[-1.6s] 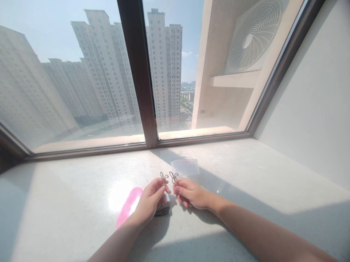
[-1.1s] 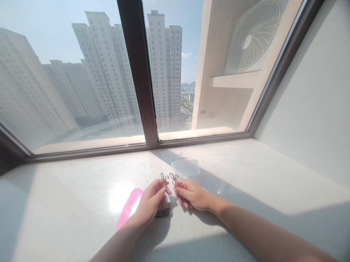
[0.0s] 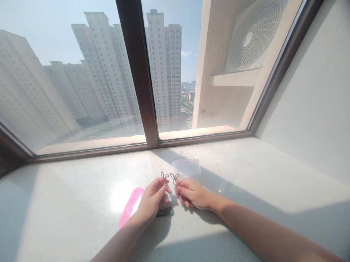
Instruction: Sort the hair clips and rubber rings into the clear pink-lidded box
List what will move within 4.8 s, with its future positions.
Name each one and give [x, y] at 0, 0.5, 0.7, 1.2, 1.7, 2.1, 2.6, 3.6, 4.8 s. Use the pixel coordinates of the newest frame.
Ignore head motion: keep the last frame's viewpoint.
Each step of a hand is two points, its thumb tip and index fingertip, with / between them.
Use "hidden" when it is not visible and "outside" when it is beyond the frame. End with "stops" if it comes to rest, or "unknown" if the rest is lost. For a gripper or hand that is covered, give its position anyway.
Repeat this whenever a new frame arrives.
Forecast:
brown bow-shaped hair clip: [165, 178] [164, 178] [164, 177] [164, 178] [165, 179] [165, 179] [165, 180] [165, 180] [170, 187]
brown bow-shaped hair clip: [174, 179] [174, 180] [175, 180] [175, 177] [176, 175] [177, 173] [176, 174] [176, 175] [174, 187]
left hand: [170, 185]/[169, 184] [170, 185]/[169, 184] [170, 185]/[169, 184] [169, 185]/[169, 185] [171, 187]/[170, 187] [170, 187]/[170, 188] [170, 187]/[170, 189] [171, 187]/[170, 189] [173, 193]/[176, 197]
right hand: [174, 189]/[178, 195] [175, 190]/[178, 196] [175, 189]/[177, 195] [175, 186]/[177, 194] [177, 183]/[177, 192] [177, 181]/[177, 190] [177, 182]/[177, 191] [177, 183]/[178, 193] [176, 198]/[181, 209]

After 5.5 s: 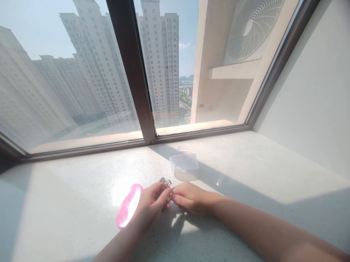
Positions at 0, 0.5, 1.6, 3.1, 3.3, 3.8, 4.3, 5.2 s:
brown bow-shaped hair clip: [164, 183] [168, 184] [186, 158] hidden hidden hidden hidden hidden
brown bow-shaped hair clip: [168, 184] [171, 185] [188, 160] hidden hidden hidden hidden hidden
clear plastic box with pink-handled lid: [184, 166] [184, 166] [184, 166] [178, 174] [178, 175] [179, 179] [180, 174] [183, 171]
left hand: [171, 189]/[171, 196] [172, 188]/[173, 195] [169, 187]/[170, 189] [172, 196]/[175, 175] [169, 196]/[174, 175] [148, 190]/[158, 174] [148, 189]/[160, 180] [158, 190]/[154, 196]
right hand: [173, 199]/[170, 208] [172, 192]/[168, 186] [188, 154]/[188, 157] [181, 179]/[188, 184] [180, 176]/[187, 181] [187, 180]/[187, 181] [187, 174]/[187, 175] unknown

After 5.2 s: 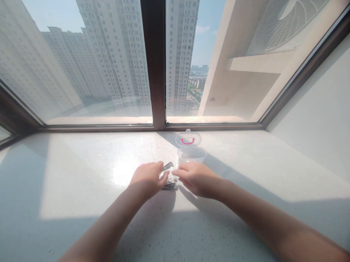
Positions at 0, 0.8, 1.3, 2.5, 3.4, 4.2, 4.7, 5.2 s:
slim beige hair clip: hidden [164, 171] [169, 174] [162, 159] [168, 166] [170, 166] [171, 167] [172, 169]
slim beige hair clip: hidden [177, 179] [177, 179] [184, 172] [187, 169] [185, 176] [187, 179] [184, 169]
left hand: [165, 172]/[160, 177] [160, 176]/[154, 182] [169, 177]/[166, 184] [167, 161]/[168, 167] [174, 171]/[174, 177] [174, 171]/[174, 179] [177, 173]/[175, 179] [179, 176]/[176, 183]

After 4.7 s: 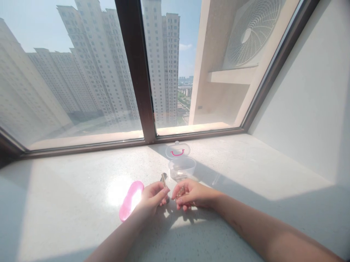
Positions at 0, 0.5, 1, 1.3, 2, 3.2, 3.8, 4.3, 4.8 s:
slim beige hair clip: [180, 192] [176, 182] [177, 183] [176, 185] [176, 184] [176, 185] [176, 184] [175, 186] [176, 187]
right hand: [177, 203]/[173, 199] [173, 191]/[172, 197] [173, 194]/[173, 198] [173, 194]/[173, 199] [173, 193]/[172, 199] [173, 195]/[173, 199] [173, 194]/[173, 199] [174, 197]/[174, 201] [173, 198]/[173, 200]

